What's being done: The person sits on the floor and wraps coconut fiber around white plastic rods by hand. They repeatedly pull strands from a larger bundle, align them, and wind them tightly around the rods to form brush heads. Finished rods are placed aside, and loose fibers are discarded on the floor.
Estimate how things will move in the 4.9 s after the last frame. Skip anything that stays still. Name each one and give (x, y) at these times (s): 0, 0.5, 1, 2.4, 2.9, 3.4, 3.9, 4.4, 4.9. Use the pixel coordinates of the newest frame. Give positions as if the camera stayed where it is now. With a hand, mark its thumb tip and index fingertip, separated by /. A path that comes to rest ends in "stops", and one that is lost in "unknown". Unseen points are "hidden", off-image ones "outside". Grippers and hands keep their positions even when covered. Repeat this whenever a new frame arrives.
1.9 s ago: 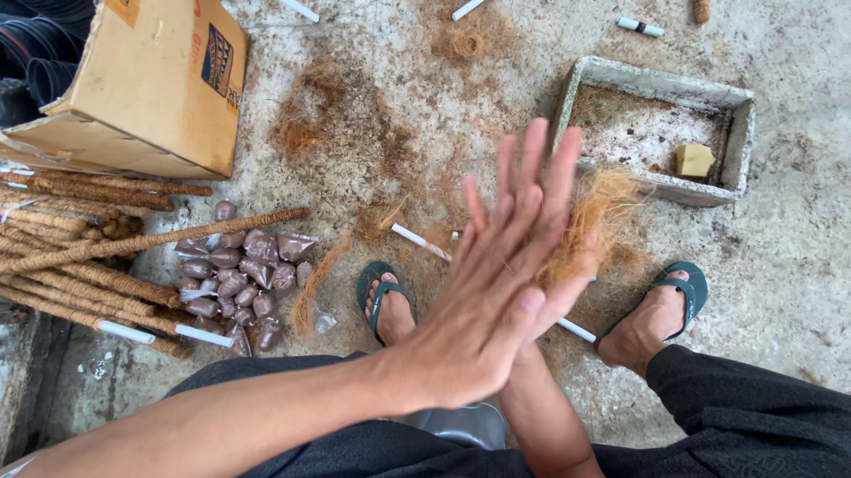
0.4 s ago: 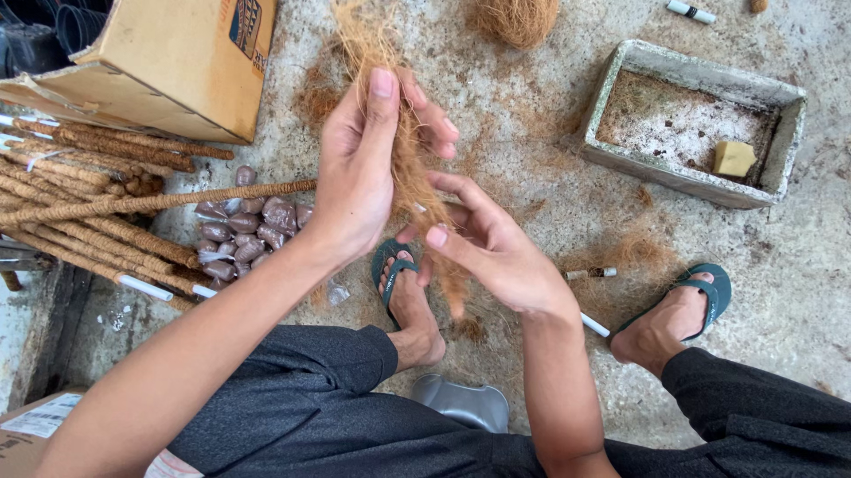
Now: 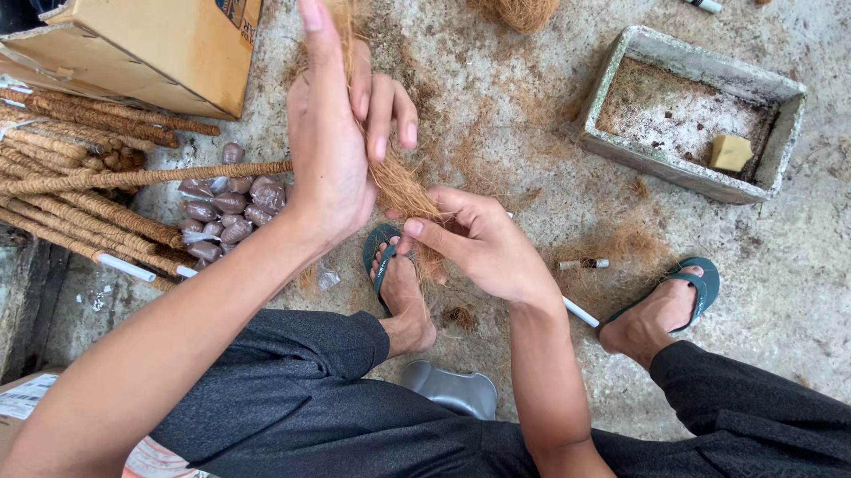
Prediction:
thick tuft of coconut fiber: (379, 157) (323, 136) (410, 146) (426, 150) (368, 64) (565, 169) (595, 238) (506, 177) (471, 186)
left hand: (307, 32)/(359, 115) (205, 32)/(315, 84) (371, 85)/(431, 86) (384, 73)/(425, 75) (369, 71)/(423, 63) (557, 207)/(590, 141) (557, 219)/(591, 148) (478, 182)/(475, 118) (470, 183)/(475, 158)
right hand: (409, 228)/(394, 214) (451, 225)/(454, 171) (436, 179)/(460, 132) (504, 183)/(530, 173) (421, 203)/(430, 186) (546, 213)/(506, 144) (528, 252)/(490, 185) (478, 163)/(440, 122) (473, 169)/(445, 156)

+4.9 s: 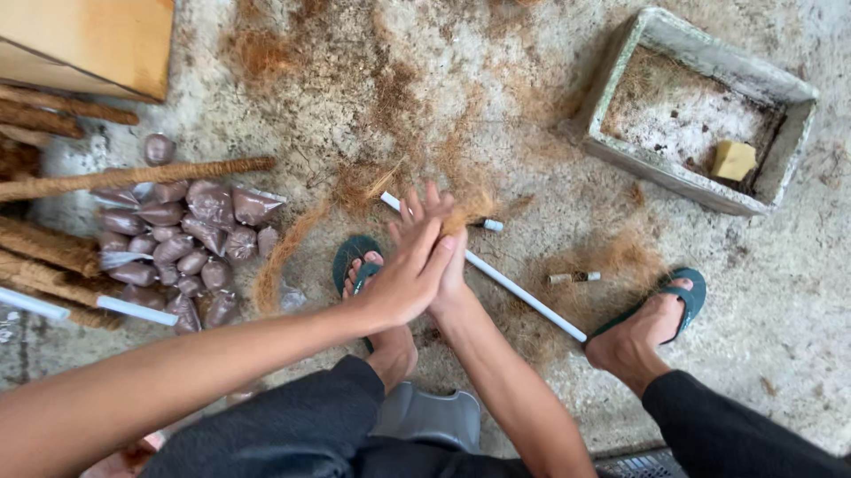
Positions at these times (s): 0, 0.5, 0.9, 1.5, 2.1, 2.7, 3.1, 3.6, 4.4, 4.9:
thick tuft of coconut fiber: (463, 212) (347, 179) (327, 164) (410, 177) (544, 229) (594, 275) (638, 265) (632, 261) (736, 453) (785, 364)
white plastic rod with blue stripe: (484, 267) (484, 267) (475, 270) (489, 316) (525, 326) (504, 315) (526, 338) (530, 332) (567, 341) (551, 249)
left hand: (468, 222)/(469, 181) (349, 150)/(368, 146) (313, 142)/(343, 138) (385, 170)/(425, 164) (471, 224)/(523, 162) (504, 312)/(526, 226) (562, 321)/(582, 254) (557, 301)/(568, 255) (705, 396)/(693, 339) (775, 348)/(802, 230)
right hand: (465, 190)/(426, 163) (428, 211)/(437, 188) (431, 229)/(434, 206) (479, 313)/(486, 282) (537, 363)/(561, 339) (523, 374)/(544, 347) (556, 406)/(591, 382) (561, 397)/(586, 367) (591, 407)/(632, 393) (557, 291)/(571, 278)

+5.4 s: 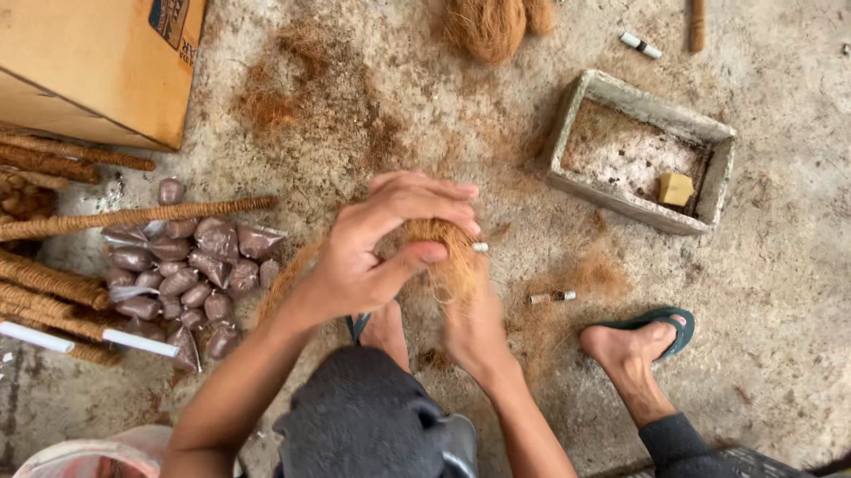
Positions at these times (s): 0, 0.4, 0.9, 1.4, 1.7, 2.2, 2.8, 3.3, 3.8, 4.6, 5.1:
thick tuft of coconut fiber: (445, 250) (493, 256) (480, 289) (563, 291) (461, 245) (322, 181) (423, 239) stops
white plastic rod with blue stripe: hidden hidden hidden hidden (434, 258) (420, 257) (472, 241) (454, 243) (399, 276) (528, 288) (500, 283)
long strand of coconut fiber: (286, 276) (286, 276) (286, 276) (286, 276) (286, 276) (286, 276) (286, 276) (289, 265) (335, 184) (532, 118) (460, 223)
left hand: (449, 256)/(464, 226) (473, 247)/(474, 212) (391, 316)/(449, 247) (502, 305)/(519, 241) (580, 295)/(590, 247) (285, 193)/(288, 145) (323, 244)/(310, 224) (285, 272)/(271, 266) (342, 216)/(338, 196) (545, 208)/(555, 185) (481, 220)/(504, 197)
right hand: (446, 272)/(445, 241) (454, 247)/(465, 151) (432, 303)/(426, 273) (469, 305)/(491, 243) (454, 252)/(471, 216) (423, 275)/(427, 260) (438, 245)/(450, 244) (440, 238)/(471, 206) (411, 300)/(412, 275) (526, 323)/(546, 288) (502, 310)/(505, 288)

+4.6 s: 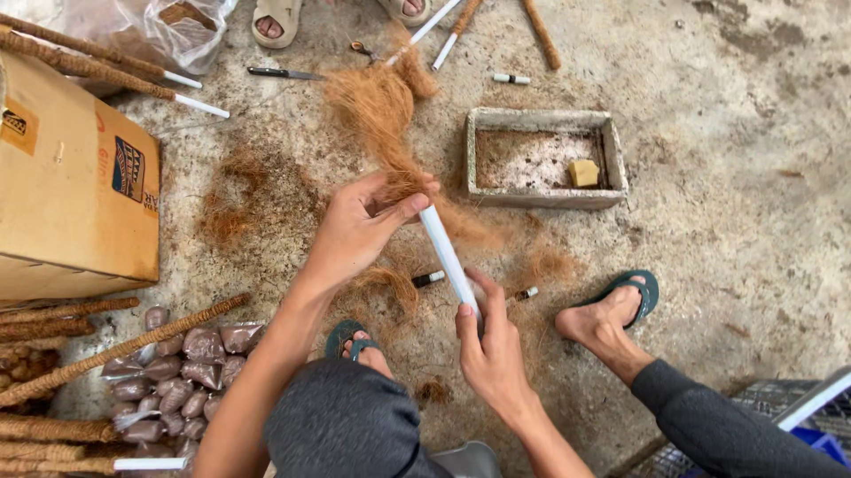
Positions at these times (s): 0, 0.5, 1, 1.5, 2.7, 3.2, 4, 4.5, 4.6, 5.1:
white plastic rod with blue stripe: (456, 276) (435, 282) (399, 307) hidden hidden hidden hidden (361, 339) (336, 332) (261, 327)
long strand of coconut fiber: (383, 139) (370, 229) (317, 274) (355, 270) (375, 311) (380, 333) (399, 332) (336, 329) (283, 318) (177, 332)
left hand: (420, 200)/(425, 182) (382, 228)/(396, 205) (349, 281)/(345, 237) (388, 315)/(381, 274) (418, 346)/(411, 298) (412, 351)/(404, 319) (426, 345)/(427, 324) (384, 339)/(387, 330) (341, 340)/(344, 331) (206, 360)/(237, 326)
right hand: (463, 306)/(472, 271) (442, 304)/(442, 285) (409, 322)/(405, 311) (398, 334)/(397, 321) (400, 332)/(383, 315) (406, 380)/(377, 337) (418, 368)/(400, 335) (376, 362)/(370, 314) (408, 327)/(397, 296) (377, 283)/(392, 257)

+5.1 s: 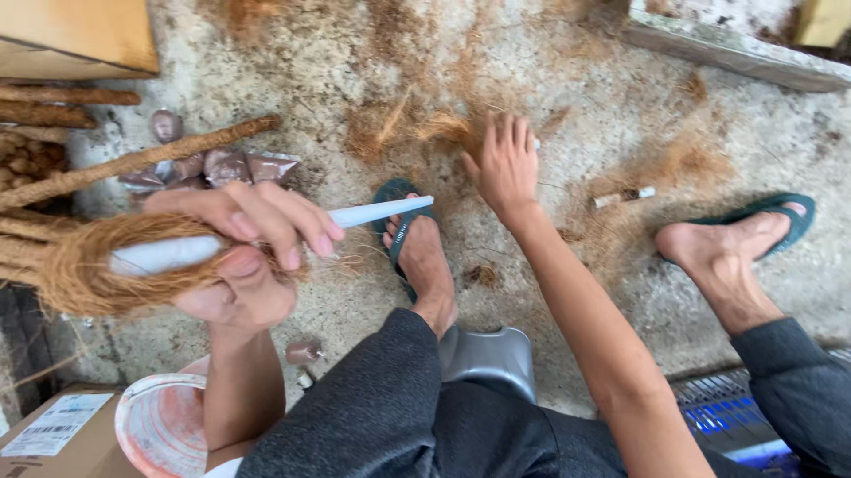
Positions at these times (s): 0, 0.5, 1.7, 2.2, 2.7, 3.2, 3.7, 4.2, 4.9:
thick tuft of coconut fiber: (448, 129) (576, 101) (512, 225) (610, 217) (734, 181) (811, 195) (790, 172) (814, 182) (522, 298)
white plastic rod with blue stripe: (286, 231) (334, 210) hidden hidden hidden (473, 251) (475, 261) (473, 259) hidden
long strand of coconut fiber: (113, 266) (194, 232) (454, 245) (496, 272) (452, 252) (426, 255) (432, 268) (431, 264) hidden
left hand: (193, 290)/(246, 222) (306, 242)/(320, 219) (474, 288)/(490, 200) (536, 313)/(570, 226) (487, 282)/(531, 232) (491, 276)/(514, 237) (496, 289)/(519, 250) (495, 279)/(517, 241) (526, 267)/(550, 224)
right hand: (450, 135)/(480, 100) (547, 120)/(544, 107) (616, 263)/(604, 128) (593, 226)/(560, 220) (684, 239)/(725, 142) (738, 216)/(753, 173) (810, 203)/(681, 139) (762, 220)/(732, 122) (676, 296)/(706, 250)

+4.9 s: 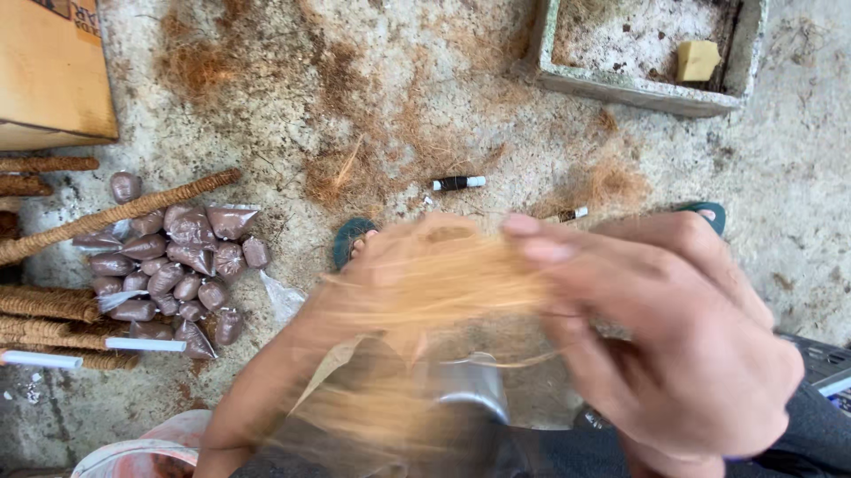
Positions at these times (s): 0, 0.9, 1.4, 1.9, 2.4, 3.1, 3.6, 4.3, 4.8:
thick tuft of coconut fiber: (432, 285) (400, 271) (472, 272) (494, 267) (509, 268) (416, 247) (428, 272) (382, 314) (372, 339)
left hand: (469, 282)/(485, 242) (502, 259)/(528, 230) (510, 293)/(527, 238) (500, 315)/(520, 240) (546, 376)/(513, 193) (473, 270)/(451, 226) (501, 274)/(468, 210) (356, 300)/(450, 174) (423, 356)/(472, 239)
right hand: (551, 274)/(556, 235) (465, 279)/(470, 227) (463, 235)/(548, 168) (451, 244)/(456, 207) (453, 253)/(475, 221) (577, 249)/(570, 222) (523, 253)/(531, 203) (427, 372)/(428, 287) (389, 387)/(414, 301)

